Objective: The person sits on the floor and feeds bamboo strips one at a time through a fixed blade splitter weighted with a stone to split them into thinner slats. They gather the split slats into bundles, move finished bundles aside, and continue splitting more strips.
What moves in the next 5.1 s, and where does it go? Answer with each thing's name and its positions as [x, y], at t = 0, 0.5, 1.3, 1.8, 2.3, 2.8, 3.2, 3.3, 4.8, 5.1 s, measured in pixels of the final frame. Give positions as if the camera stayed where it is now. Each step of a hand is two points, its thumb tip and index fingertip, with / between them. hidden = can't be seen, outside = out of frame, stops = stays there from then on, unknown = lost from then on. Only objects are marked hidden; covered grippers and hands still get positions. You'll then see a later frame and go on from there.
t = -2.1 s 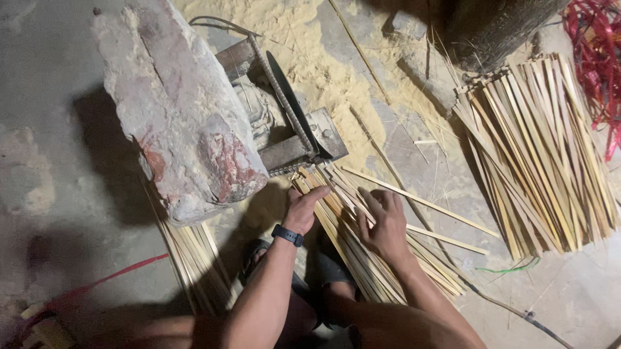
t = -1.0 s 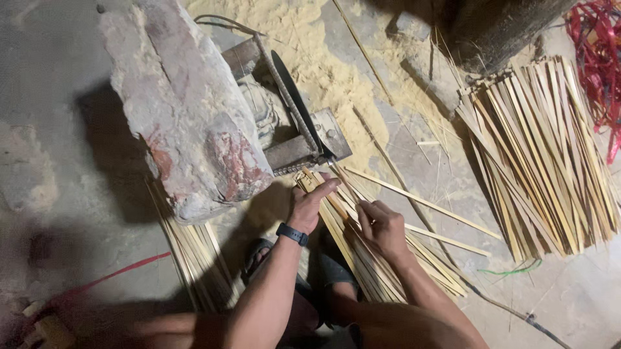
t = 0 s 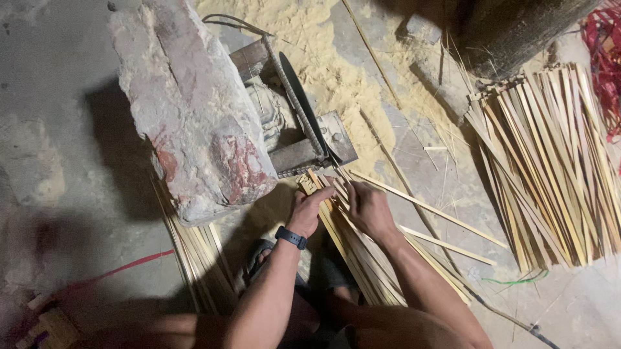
left hand: [330, 190]/[325, 180] [339, 190]/[337, 182] [337, 192]/[324, 189] [337, 190]/[335, 184] [336, 192]/[329, 180] [341, 198]/[338, 184] [338, 201]/[341, 187] [337, 200]/[339, 187] [334, 195]/[333, 183] [333, 190]/[327, 181]
right hand: [351, 188]/[348, 188] [366, 217]/[365, 208] [370, 222]/[366, 212] [357, 207]/[359, 195] [353, 196]/[352, 193] [361, 228]/[361, 220] [360, 225]/[356, 221] [360, 225]/[357, 219] [367, 215]/[364, 208] [344, 192]/[347, 186]

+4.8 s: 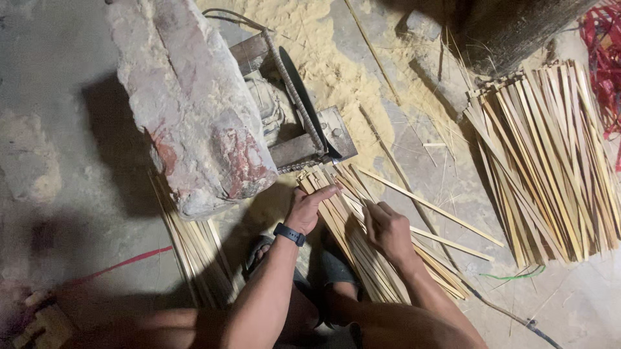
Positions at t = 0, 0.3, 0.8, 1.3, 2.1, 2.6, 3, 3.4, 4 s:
right hand: [366, 211]/[363, 204] [344, 188]/[347, 182] [366, 212]/[365, 197] [367, 208]/[365, 195] [364, 208]/[364, 193] [350, 190]/[346, 172] [362, 217]/[361, 208] [347, 185]/[347, 170] [363, 203]/[361, 194]

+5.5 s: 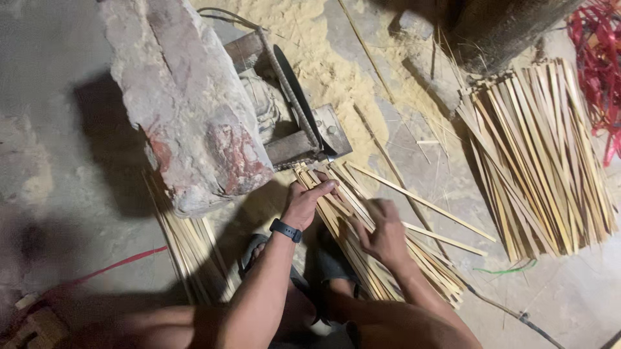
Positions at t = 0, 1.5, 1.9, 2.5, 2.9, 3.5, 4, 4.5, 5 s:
left hand: [331, 184]/[330, 180] [327, 182]/[328, 176] [333, 184]/[330, 178] [324, 184]/[327, 178] [323, 188]/[324, 179] [336, 187]/[320, 198] [329, 185]/[329, 178] [327, 183]/[324, 178] [328, 181]/[331, 174]
right hand: [356, 213]/[358, 200] [356, 198]/[352, 196] [360, 198]/[363, 187] [359, 201]/[364, 200] [352, 190]/[352, 187] [360, 215]/[367, 201] [357, 208]/[355, 201] [341, 180]/[340, 164] [352, 192]/[352, 184]

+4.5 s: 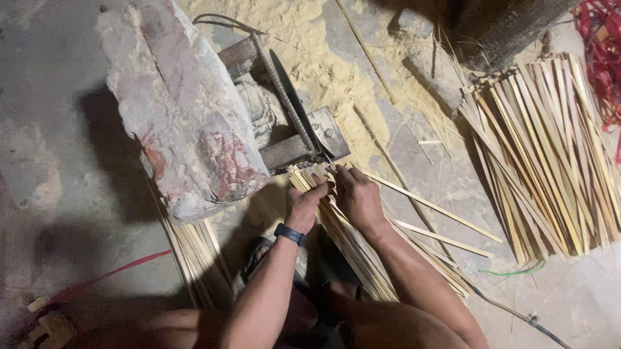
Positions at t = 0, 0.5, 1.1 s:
right hand: [339, 182]/[338, 167] [352, 195]/[351, 186] [359, 211]/[358, 194]

